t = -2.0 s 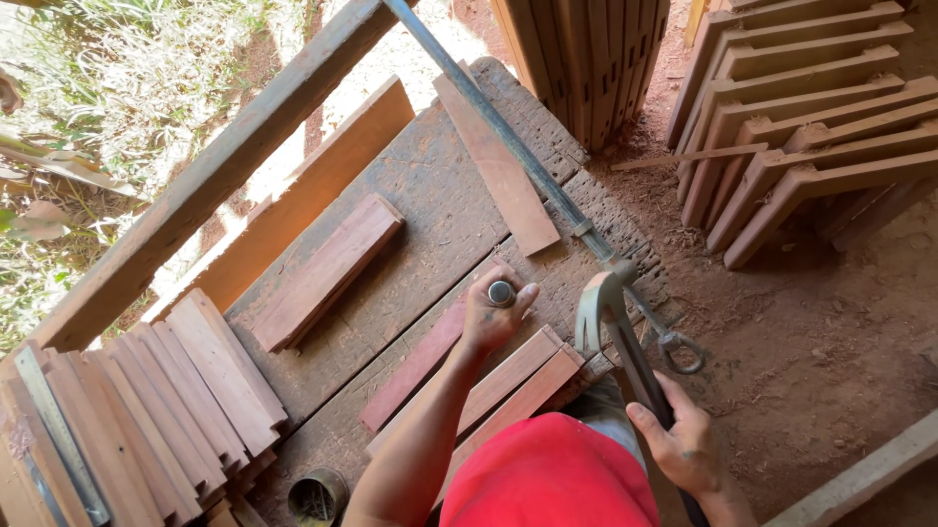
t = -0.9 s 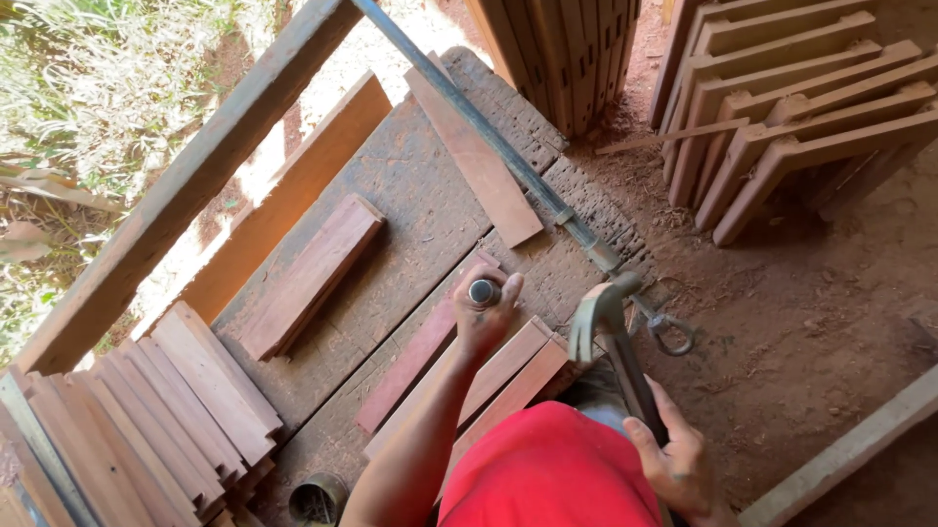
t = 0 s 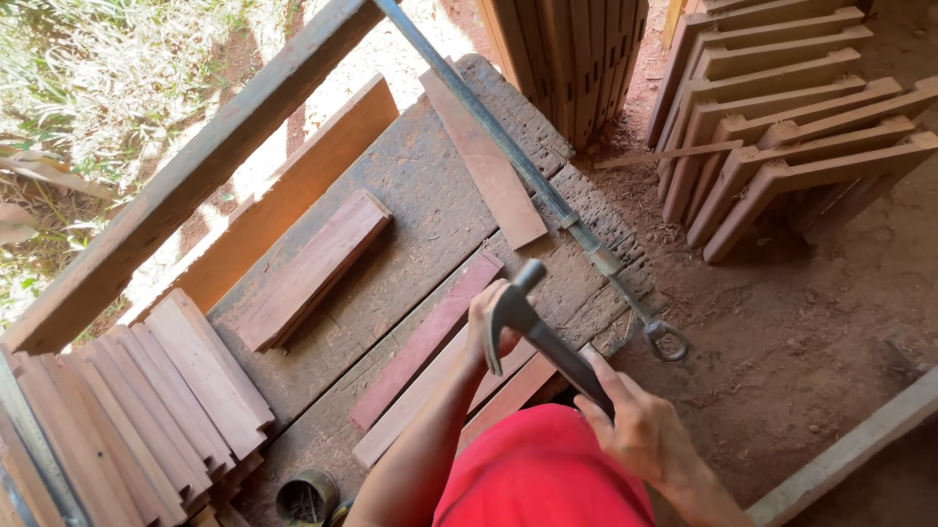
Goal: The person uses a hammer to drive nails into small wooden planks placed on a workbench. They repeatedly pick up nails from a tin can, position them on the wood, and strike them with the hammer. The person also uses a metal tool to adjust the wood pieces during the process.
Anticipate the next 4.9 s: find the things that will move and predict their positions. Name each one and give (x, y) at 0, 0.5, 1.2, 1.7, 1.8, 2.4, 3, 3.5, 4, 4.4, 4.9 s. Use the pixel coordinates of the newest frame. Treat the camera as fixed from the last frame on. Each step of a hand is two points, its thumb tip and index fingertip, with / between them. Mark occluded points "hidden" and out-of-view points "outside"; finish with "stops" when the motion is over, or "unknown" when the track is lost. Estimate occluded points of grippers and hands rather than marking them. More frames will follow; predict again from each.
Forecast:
claw hammer with black handle: (569, 360) (643, 358) (633, 307) stops
chisel with black handle: (502, 300) (504, 302) (523, 322) (542, 352) (545, 356) (551, 362) (551, 365) (543, 343) (532, 353) (522, 344) (582, 349)
left hand: (531, 306)/(517, 308) (537, 295)/(524, 300) (541, 336)/(534, 307) (479, 357)/(458, 333) (473, 363)/(455, 339) (471, 364)/(452, 342) (475, 365)/(456, 342) (473, 364)/(455, 341) (473, 364)/(454, 341) (471, 365)/(451, 342) (477, 366)/(461, 348)
right hand: (587, 402)/(597, 348) (644, 372)/(654, 345) (537, 330)/(522, 312) (571, 394)/(563, 373) (570, 405)/(567, 363) (576, 398)/(573, 364) (574, 401)/(567, 365) (560, 385)/(563, 351) (552, 392)/(550, 359) (541, 381)/(543, 345) (597, 396)/(609, 359)

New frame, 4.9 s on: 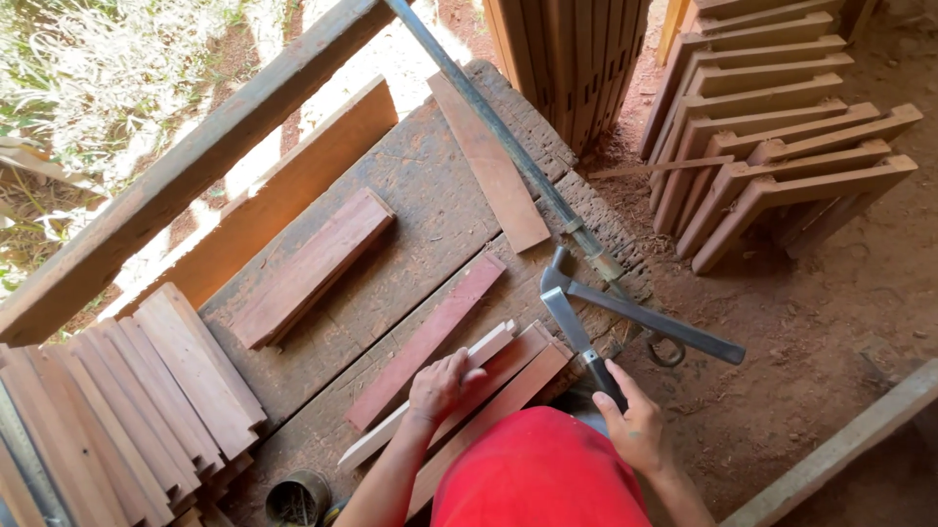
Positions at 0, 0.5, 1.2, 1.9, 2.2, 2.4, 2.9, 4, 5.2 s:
chisel with black handle: (586, 353) (573, 359) (572, 360) (550, 346) (551, 345) (561, 348) (574, 344) (614, 348) (613, 349)
pale wooden plank: (427, 397) (422, 383) (439, 379) stops
left hand: (478, 369)/(462, 350) (468, 352)/(456, 329) (478, 358)/(469, 331) (485, 357)/(470, 334) (484, 359)/(469, 336) (483, 360)/(468, 336) (469, 340)/(440, 319) (427, 340)/(419, 315) (436, 338)/(425, 333)
right hand: (601, 399)/(613, 363) (589, 406)/(598, 369) (588, 404)/(589, 368) (570, 388)/(566, 354) (570, 385)/(566, 353) (578, 387)/(576, 350) (586, 389)/(593, 353) (622, 398)/(635, 365) (620, 398)/(634, 365)

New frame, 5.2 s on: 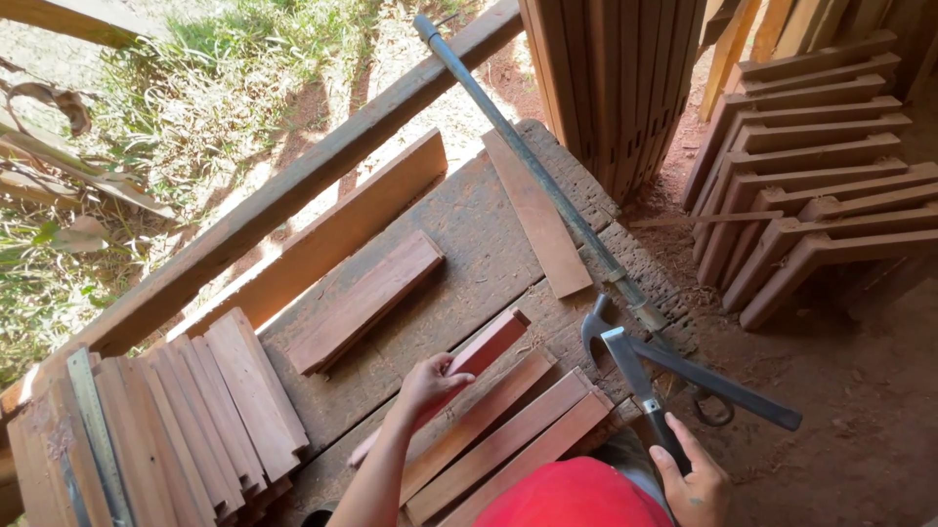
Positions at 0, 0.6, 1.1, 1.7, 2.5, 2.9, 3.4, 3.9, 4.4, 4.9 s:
chisel with black handle: (648, 403) (598, 391) (566, 384) (554, 370) (659, 398) (635, 402) (630, 408) (564, 375) (538, 341) (618, 391)
reddish-pink wooden plank: (444, 385) (442, 389) (440, 395) (440, 395) (343, 368) (430, 381) (434, 396) (438, 396) (437, 398) (429, 385)
left hand: (470, 379)/(460, 374) (478, 382)/(457, 356) (485, 382)/(458, 358) (485, 381)/(459, 358) (319, 371)/(321, 368) (395, 401)/(418, 407) (461, 380)/(442, 361) (464, 387)/(447, 364) (467, 389)/(446, 365) (453, 374)/(440, 355)
right hand: (655, 455)/(670, 422) (616, 441)/(618, 402) (581, 425)/(583, 391) (568, 408)/(572, 376) (666, 452)/(682, 420) (647, 457)/(659, 423) (641, 459)/(652, 426) (584, 418)/(584, 386) (554, 377)/(559, 344) (630, 440)/(640, 404)

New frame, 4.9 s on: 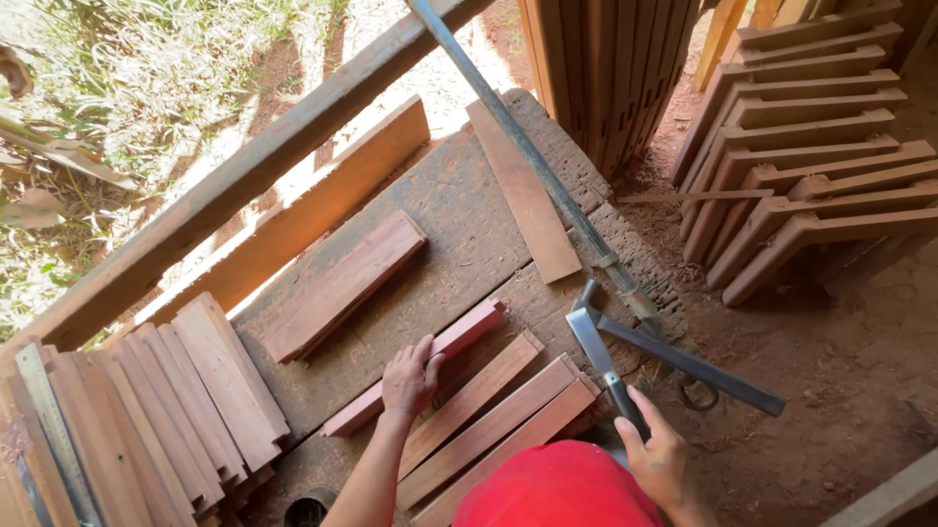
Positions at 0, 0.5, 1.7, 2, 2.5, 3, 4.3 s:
claw hammer with black handle: (674, 357) (674, 357) (613, 356) (631, 402) (641, 382) (563, 377) (541, 380)
chisel with black handle: (610, 375) (583, 371) (480, 290) (496, 303) (499, 310) hidden hidden
reddish-pink wooden plank: (415, 367) (423, 359) (410, 391) stops
left hand: (440, 356)/(426, 336) (453, 359)/(436, 331) (515, 291)/(504, 276) (530, 298)/(516, 307) (534, 305)/(520, 317) (527, 318)/(517, 325) (511, 310)/(510, 306)
right hand: (621, 425)/(631, 388) (600, 423)/(607, 384) (637, 406)/(636, 368) (630, 450)/(637, 427) (638, 428)/(648, 388) (579, 421)/(583, 363) (564, 415)/(569, 366)

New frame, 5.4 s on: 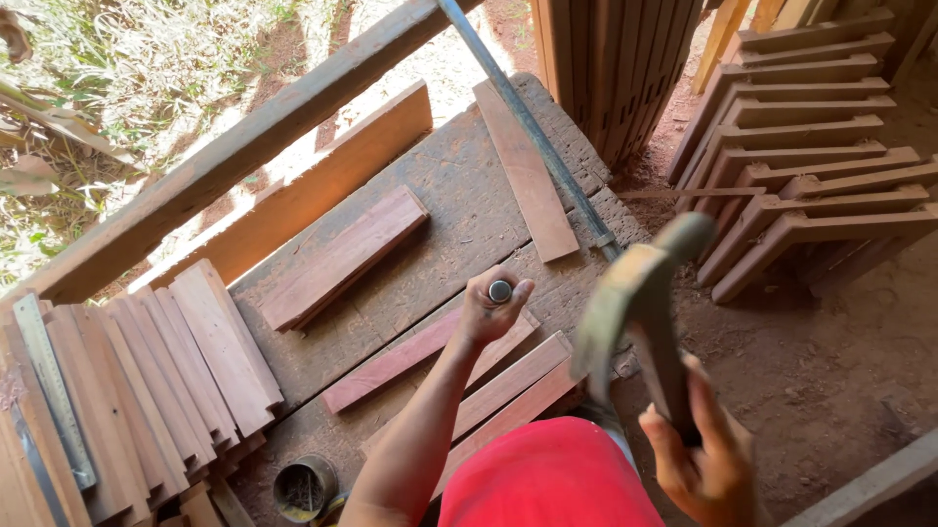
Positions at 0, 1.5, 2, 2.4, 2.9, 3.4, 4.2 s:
claw hammer with black handle: (660, 359) (641, 331) stops
chisel with black handle: (500, 293) (525, 316) (552, 343) (547, 350) (540, 340) (526, 291) (489, 238)
left hand: (531, 285)/(520, 294) (523, 336)/(514, 291) (477, 334)/(461, 310) (479, 332)/(462, 310) (479, 331)/(462, 308) (479, 336)/(466, 313) (449, 323)/(435, 314)
right hand: (649, 419)/(683, 362) (541, 317)/(556, 296) (575, 391)/(575, 350) (568, 391)/(568, 357) (555, 385)/(557, 352) (536, 337)/(545, 302) (508, 281)/(510, 249)

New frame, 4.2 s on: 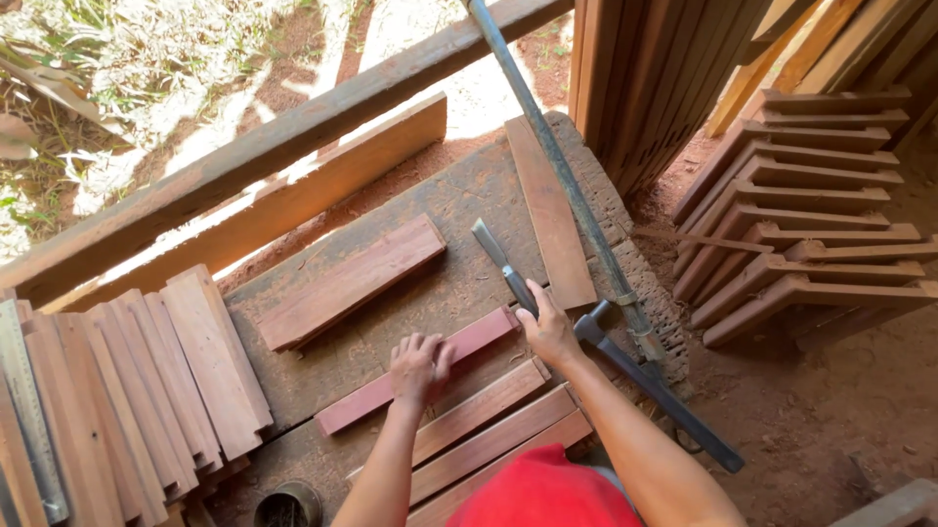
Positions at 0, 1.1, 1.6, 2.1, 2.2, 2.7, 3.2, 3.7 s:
reddish-pink wooden plank: (418, 370) (428, 398) stops
pinkish-brown wooden plank: (481, 448) (481, 448) (481, 448) (480, 444) (480, 444) (475, 442) (463, 432) (472, 433)
left hand: (454, 350)/(439, 339) (455, 436)/(447, 425) (416, 402)/(413, 404) (489, 461)/(474, 429) (485, 459)/(471, 430) (459, 430)/(454, 421) (484, 441)/(474, 412) (493, 472)/(482, 444)
right hand: (521, 316)/(527, 282) (554, 388)/(556, 361) (564, 391)/(558, 359) (578, 407)/(581, 378) (578, 407)/(580, 378) (567, 403)/(563, 389) (592, 412)/(598, 386) (596, 422)/(602, 397)

